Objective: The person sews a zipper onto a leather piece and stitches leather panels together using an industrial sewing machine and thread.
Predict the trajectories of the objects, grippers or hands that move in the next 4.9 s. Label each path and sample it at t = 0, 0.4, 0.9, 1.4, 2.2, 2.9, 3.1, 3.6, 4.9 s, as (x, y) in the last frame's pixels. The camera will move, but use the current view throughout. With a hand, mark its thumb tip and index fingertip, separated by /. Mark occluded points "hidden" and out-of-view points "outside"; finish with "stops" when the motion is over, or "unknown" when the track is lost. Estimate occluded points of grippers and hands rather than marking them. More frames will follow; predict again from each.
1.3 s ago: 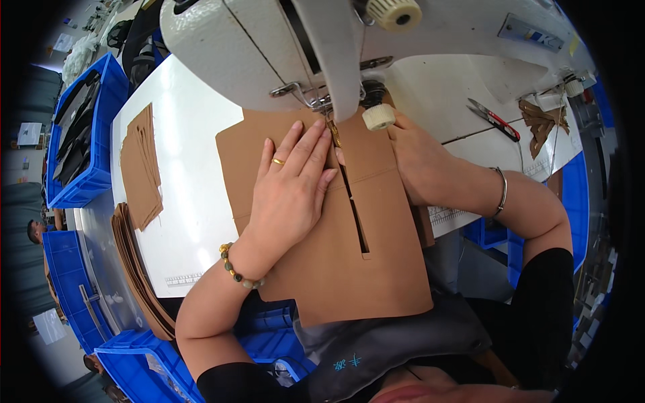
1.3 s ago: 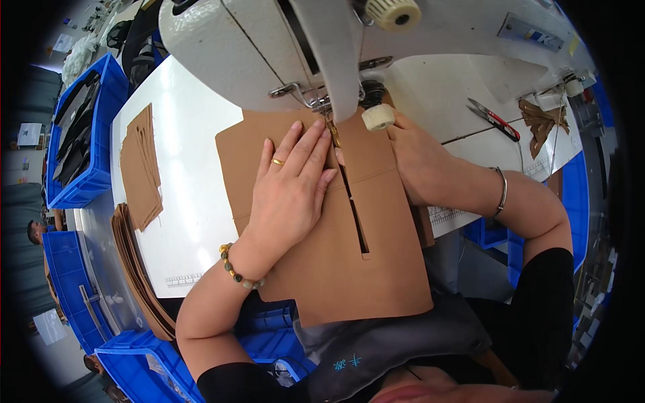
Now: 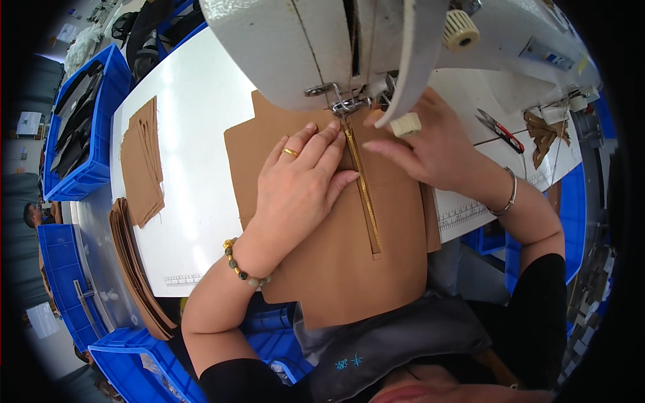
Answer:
right hand: (375, 144)/(380, 121) (362, 163)/(350, 125) (364, 163)/(355, 127) (365, 158)/(362, 128) (362, 160)/(356, 127) (361, 158)/(360, 129) (358, 157)/(356, 127) (401, 75)/(392, 66) (362, 166)/(349, 133)

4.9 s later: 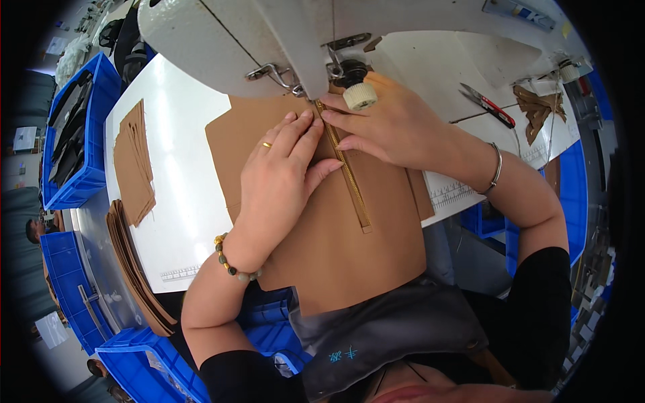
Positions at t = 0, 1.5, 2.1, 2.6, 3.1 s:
brown leather panel with slot: (324, 193) (322, 185) (316, 180) (299, 176) (300, 175)
gold zipper with brown backing piece: (343, 164) (339, 154) (337, 147) (332, 133) (333, 135)
left hand: (336, 163)/(317, 123) (329, 153)/(311, 114) (333, 258)/(332, 221) (288, 246)/(298, 216) (297, 239)/(309, 213)
right hand: (342, 149)/(327, 117) (331, 124)/(345, 107) (420, 189)/(421, 178) (382, 225)/(373, 212) (378, 216)/(371, 210)

